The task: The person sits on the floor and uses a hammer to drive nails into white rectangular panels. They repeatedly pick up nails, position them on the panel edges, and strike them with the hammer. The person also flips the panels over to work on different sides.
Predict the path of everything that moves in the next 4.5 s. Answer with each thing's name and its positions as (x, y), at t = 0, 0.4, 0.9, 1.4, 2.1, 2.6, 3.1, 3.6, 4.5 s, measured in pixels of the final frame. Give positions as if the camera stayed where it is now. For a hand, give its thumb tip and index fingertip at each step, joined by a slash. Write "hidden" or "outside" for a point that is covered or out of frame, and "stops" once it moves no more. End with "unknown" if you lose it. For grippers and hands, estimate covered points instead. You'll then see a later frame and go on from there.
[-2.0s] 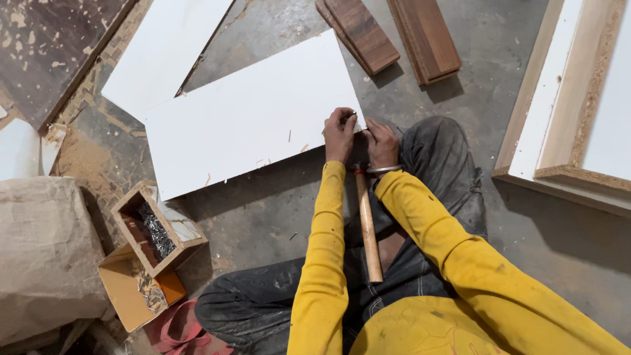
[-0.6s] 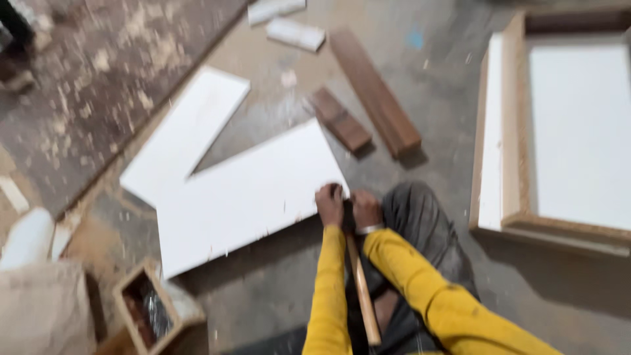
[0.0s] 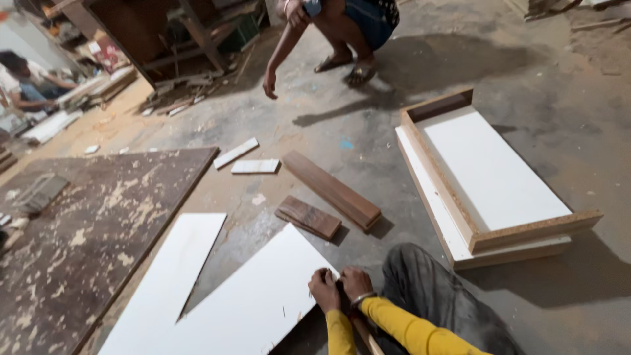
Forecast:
wooden-handled hammer: (365, 335) (365, 335) (365, 335) (365, 335) (365, 335) (365, 335) (365, 335) (377, 347) (381, 282)
right hand: (336, 272)/(339, 272) (336, 272)/(339, 270) (337, 272)/(335, 265) (340, 275)/(337, 267) (341, 277)/(338, 269) (341, 276)/(338, 270) (341, 276)/(338, 269) (360, 322)/(354, 299) (368, 267)/(364, 270)

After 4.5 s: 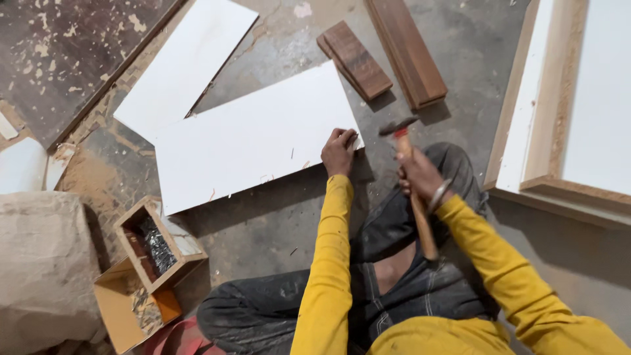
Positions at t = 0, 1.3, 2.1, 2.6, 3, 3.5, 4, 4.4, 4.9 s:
wooden-handled hammer: (415, 187) (390, 163) (397, 156) (392, 161) (392, 156) (391, 158) (394, 152) (405, 162) (392, 154)
left hand: (356, 133)/(354, 131) (355, 132)/(353, 128) (356, 135)/(353, 133) (356, 133)/(355, 133) (357, 134)/(354, 131) (356, 133)/(353, 131) (357, 133)/(354, 132) (361, 148)/(355, 134) (361, 148)/(356, 135)
right hand: (399, 153)/(393, 153) (371, 143)/(382, 139) (379, 138)/(391, 135) (373, 140)/(387, 138) (371, 140)/(383, 136) (373, 138)/(385, 134) (376, 133)/(388, 128) (385, 136)/(396, 135) (372, 138)/(383, 134)

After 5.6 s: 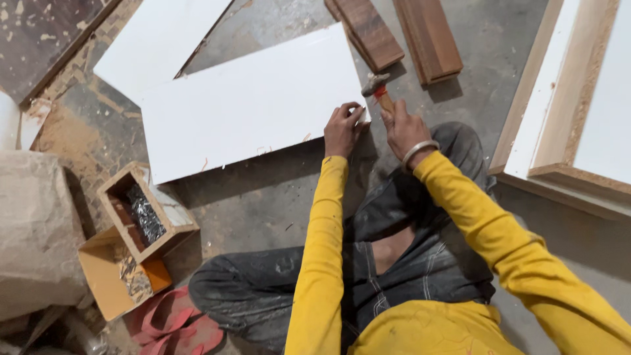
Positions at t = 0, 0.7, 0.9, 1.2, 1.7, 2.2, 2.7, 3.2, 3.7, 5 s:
wooden-handled hammer: (403, 133) (398, 130) (402, 124) (401, 108) (397, 123) (399, 134) (396, 129) (400, 129) (441, 134) (446, 141)
large white rectangular panel: (251, 106) (251, 106) (251, 106) (251, 106) (251, 106) (251, 106) (251, 106) (251, 106) (251, 107) (259, 116)
left hand: (366, 122)/(363, 107) (366, 124)/(357, 97) (366, 123)/(357, 96) (366, 125)/(355, 98) (367, 126)/(345, 72) (368, 123)/(340, 80) (372, 122)/(349, 88) (369, 125)/(348, 90) (336, 112)/(346, 89) (352, 50)/(339, 40)
right hand: (383, 115)/(395, 112) (380, 113)/(392, 108) (380, 110)/(392, 104) (384, 102)/(397, 98) (382, 109)/(391, 102) (380, 114)/(390, 106) (382, 110)/(390, 102) (383, 110)/(396, 104) (412, 123)/(414, 108) (350, 74)/(357, 48)

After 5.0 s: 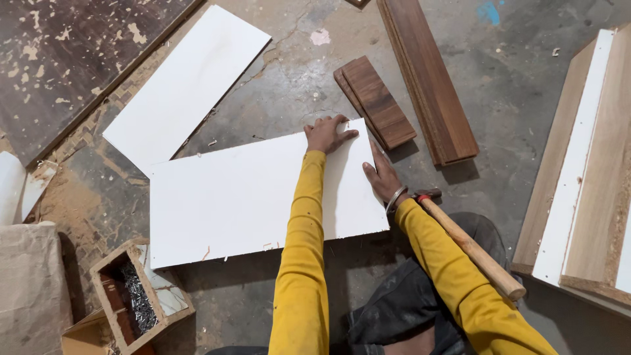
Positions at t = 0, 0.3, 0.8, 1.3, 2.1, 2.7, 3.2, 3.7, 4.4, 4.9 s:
left hand: (362, 133)/(349, 119) (368, 119)/(355, 121) (361, 120)/(355, 126) (360, 120)/(353, 128) (359, 117)/(361, 114) (298, 197)/(296, 187) (306, 256)/(303, 254) (330, 253)/(332, 250) (357, 117)/(355, 116) (360, 122)/(359, 119)
right hand: (361, 160)/(368, 133) (361, 155)/(368, 128) (364, 144)/(367, 123) (365, 140)/(368, 121) (367, 137)/(367, 120) (367, 136)/(366, 126) unknown

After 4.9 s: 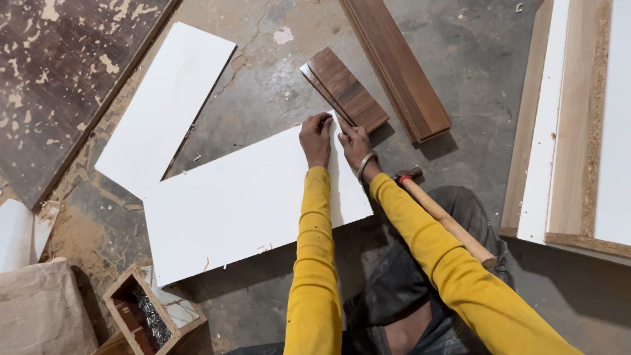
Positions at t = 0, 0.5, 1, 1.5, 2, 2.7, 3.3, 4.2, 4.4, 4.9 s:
wooden-handled hammer: (445, 218) (445, 218) (445, 218) (445, 218) (445, 218) (445, 218) (445, 218) (372, 139) (368, 135) (370, 128)
right hand: (333, 128)/(332, 106) (335, 129)/(334, 110) (336, 131)/(336, 111) (336, 130)/(336, 110) (337, 130)/(336, 111) (337, 131)/(336, 114) (341, 141)/(342, 125) (351, 119)/(364, 120) (341, 116)/(356, 116) (346, 107)/(355, 105)

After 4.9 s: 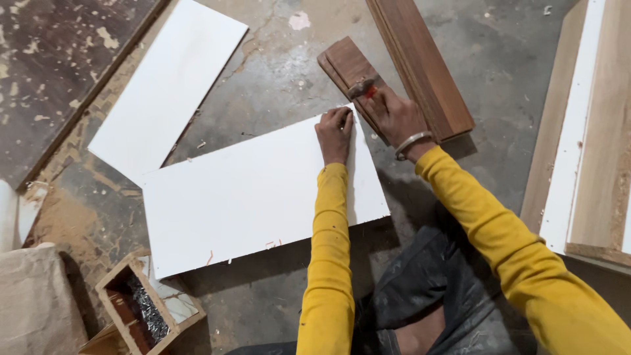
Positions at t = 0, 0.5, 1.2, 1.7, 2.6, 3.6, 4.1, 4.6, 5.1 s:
wooden-handled hammer: (404, 124) (409, 134) (394, 130) (394, 124) (404, 130) (411, 123) (393, 116) (400, 100) (396, 91)
left hand: (352, 114)/(348, 110) (351, 114)/(347, 109) (350, 115)/(347, 110) (351, 114)/(348, 110) (339, 125)/(330, 96) stops
right hand: (370, 101)/(379, 100) (364, 107)/(376, 110) (361, 107)/(371, 105) (364, 103)/(371, 99) (364, 104)/(373, 102) (360, 106)/(374, 100) (360, 98)/(371, 96) (374, 79)/(381, 78) (361, 79)/(369, 73)

